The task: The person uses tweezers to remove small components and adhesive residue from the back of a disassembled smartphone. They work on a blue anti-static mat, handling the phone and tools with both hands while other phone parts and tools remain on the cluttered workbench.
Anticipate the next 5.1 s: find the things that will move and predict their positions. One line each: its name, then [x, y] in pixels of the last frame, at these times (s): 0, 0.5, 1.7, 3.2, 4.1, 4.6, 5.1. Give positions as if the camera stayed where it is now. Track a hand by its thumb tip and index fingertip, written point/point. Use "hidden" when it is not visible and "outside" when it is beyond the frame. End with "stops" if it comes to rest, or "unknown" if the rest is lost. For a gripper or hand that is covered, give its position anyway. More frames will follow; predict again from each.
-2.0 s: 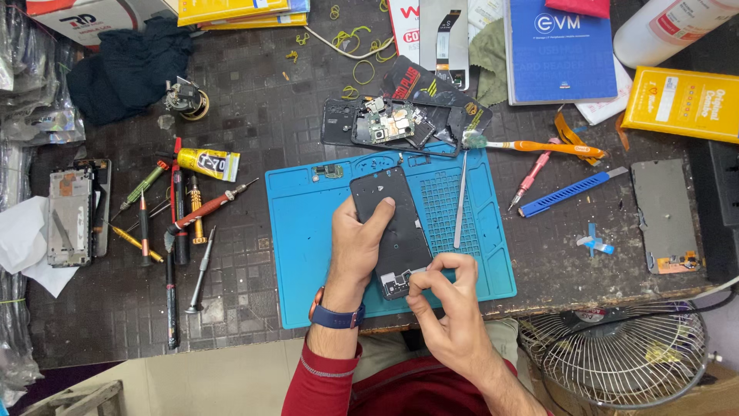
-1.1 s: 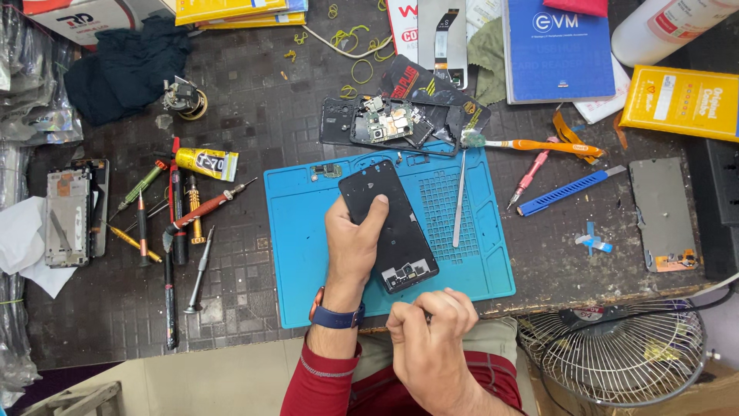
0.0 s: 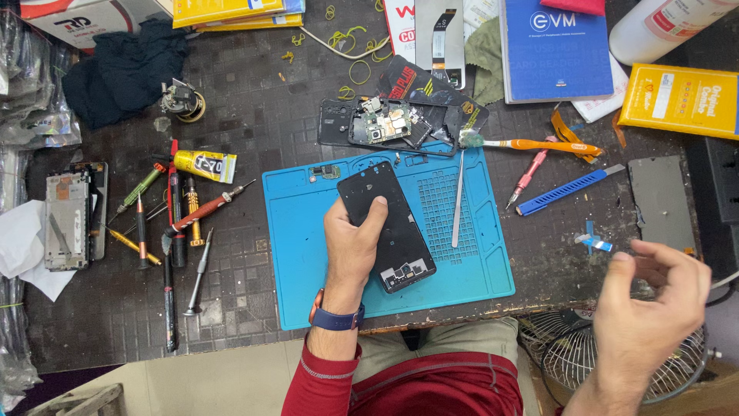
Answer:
black smartphone frame: [387, 226] [391, 228] [406, 229] [388, 225] [390, 232] stops
left hand: [382, 199]/[385, 191] [392, 204]/[395, 193] [417, 229]/[415, 200] [386, 204]/[382, 189] [383, 204]/[385, 190] [383, 204]/[385, 190] [370, 214]/[381, 192]
right hand: [625, 263]/[637, 255] [426, 236]/[436, 218] [436, 224]/[439, 218] [490, 245]/[493, 233] [428, 305]/[430, 280] [419, 297]/[422, 287] [413, 299]/[417, 300]

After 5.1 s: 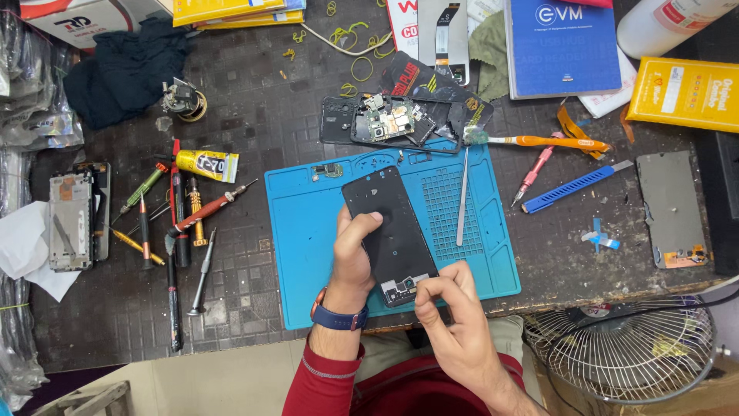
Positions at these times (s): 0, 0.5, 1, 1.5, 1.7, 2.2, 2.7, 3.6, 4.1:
gray display panel with orange flex cable: [672, 209] [672, 209] [672, 209] [672, 209] [672, 209] [672, 209] [672, 209] [672, 210] [656, 216]
right hand: [417, 302]/[421, 303] [468, 287]/[459, 287] [432, 297]/[434, 286] [437, 299]/[430, 300] [455, 296]/[445, 300] [463, 276]/[474, 269] [454, 238]/[470, 231] [655, 264]/[715, 258] [642, 270]/[695, 270]

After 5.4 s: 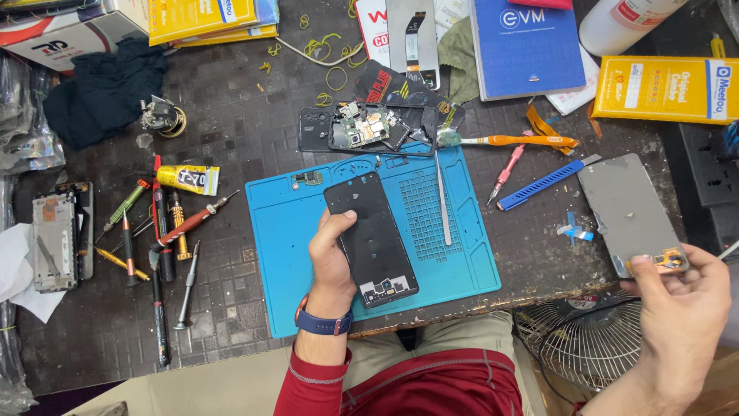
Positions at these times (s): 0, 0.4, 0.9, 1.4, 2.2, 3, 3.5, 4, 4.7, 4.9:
gray display panel with orange flex cable: [632, 215] [626, 216] [677, 200] [661, 199] [635, 198] [648, 229] [677, 232] [668, 229] [664, 228] [654, 225]
right hand: [641, 261]/[675, 255] [663, 261]/[661, 254] [657, 263]/[669, 258] [629, 258]/[652, 257] [613, 260]/[626, 249] [626, 263]/[593, 251] [683, 266]/[697, 257] [711, 266]/[700, 257] [719, 259]/[678, 275] [685, 251]/[660, 273]

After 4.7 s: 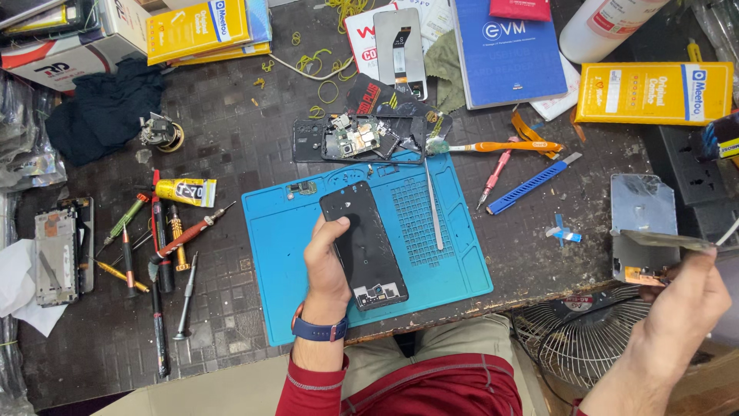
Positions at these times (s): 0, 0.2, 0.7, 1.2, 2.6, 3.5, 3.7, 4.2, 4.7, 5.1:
black smartphone frame: [365, 245] [365, 245] [366, 245] [367, 246] [339, 226] [355, 231] [357, 231] [364, 230] [378, 250] [376, 249]
gray display panel with orange flex cable: [649, 230] [640, 227] [632, 223] [641, 218] [626, 212] stops
metal tweezers: [434, 205] [434, 205] [434, 205] [434, 205] [429, 209] [423, 217] [425, 218] [453, 225] [454, 261] [457, 272]
left hand: [341, 222]/[355, 198] [343, 221]/[356, 199] [343, 222]/[356, 197] [346, 221]/[358, 197] [318, 209]/[320, 193] [342, 211]/[343, 193] [344, 211]/[345, 193] [353, 208]/[354, 193] [370, 227]/[369, 210] [367, 226]/[364, 208]
right hand: [705, 259]/[667, 276] [672, 252]/[650, 275] [657, 258]/[676, 250] [678, 262]/[701, 260] [434, 247]/[445, 226] [435, 236]/[445, 232] [437, 236]/[446, 228] [457, 234]/[477, 228] [436, 253]/[445, 240] [426, 262]/[435, 250]

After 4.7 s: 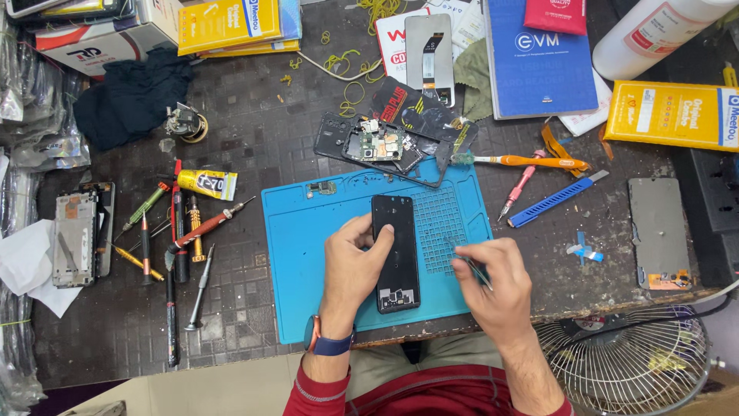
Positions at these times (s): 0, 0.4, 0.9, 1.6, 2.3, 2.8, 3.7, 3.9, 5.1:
metal tweezers: [476, 269] [479, 282] [464, 307] [450, 310] [452, 315] [453, 322] [512, 283] [518, 261] [500, 216]
left hand: [389, 229]/[388, 212] [386, 228]/[384, 210] [388, 230]/[382, 209] [389, 228]/[387, 211] [391, 229]/[385, 207] [390, 230]/[386, 209] [398, 223]/[402, 207] [407, 242]/[408, 216] [410, 234]/[420, 214]
right hand: [455, 260]/[465, 248] [444, 268]/[454, 257] [434, 292]/[446, 282] [431, 290]/[438, 285] [434, 300]/[439, 293] [444, 302]/[440, 299] [473, 276]/[469, 266] [483, 265]/[482, 250] [477, 221]/[475, 228]

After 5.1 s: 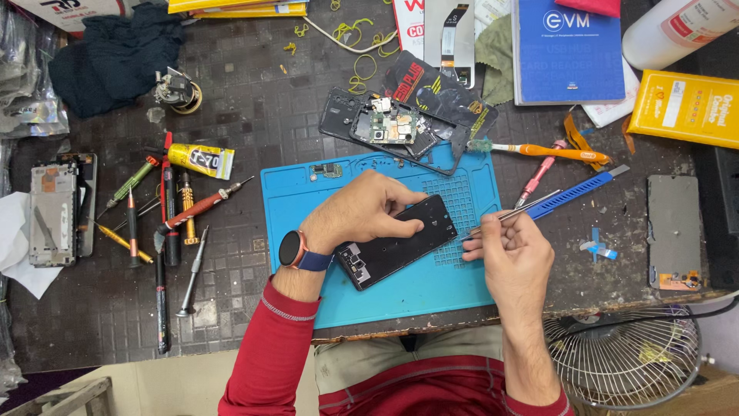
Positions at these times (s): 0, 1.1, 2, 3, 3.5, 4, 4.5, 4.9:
metal tweezers: [513, 213] [516, 220] [513, 226] [529, 225] [552, 227] [550, 225] [546, 226] [538, 216]
left hand: [417, 228]/[428, 205] [418, 225]/[393, 217] [426, 246]/[440, 213] [456, 237]/[454, 226] [451, 217]/[454, 216] [444, 205]/[447, 203] [434, 187]/[429, 198] [305, 114]/[278, 118]
right hand: [488, 216]/[484, 223] [493, 218]/[485, 222] [484, 227]/[484, 220] [508, 226]/[501, 220] [537, 226]/[525, 217] [529, 224]/[520, 216] [516, 223]/[514, 217] [501, 223]/[496, 218]

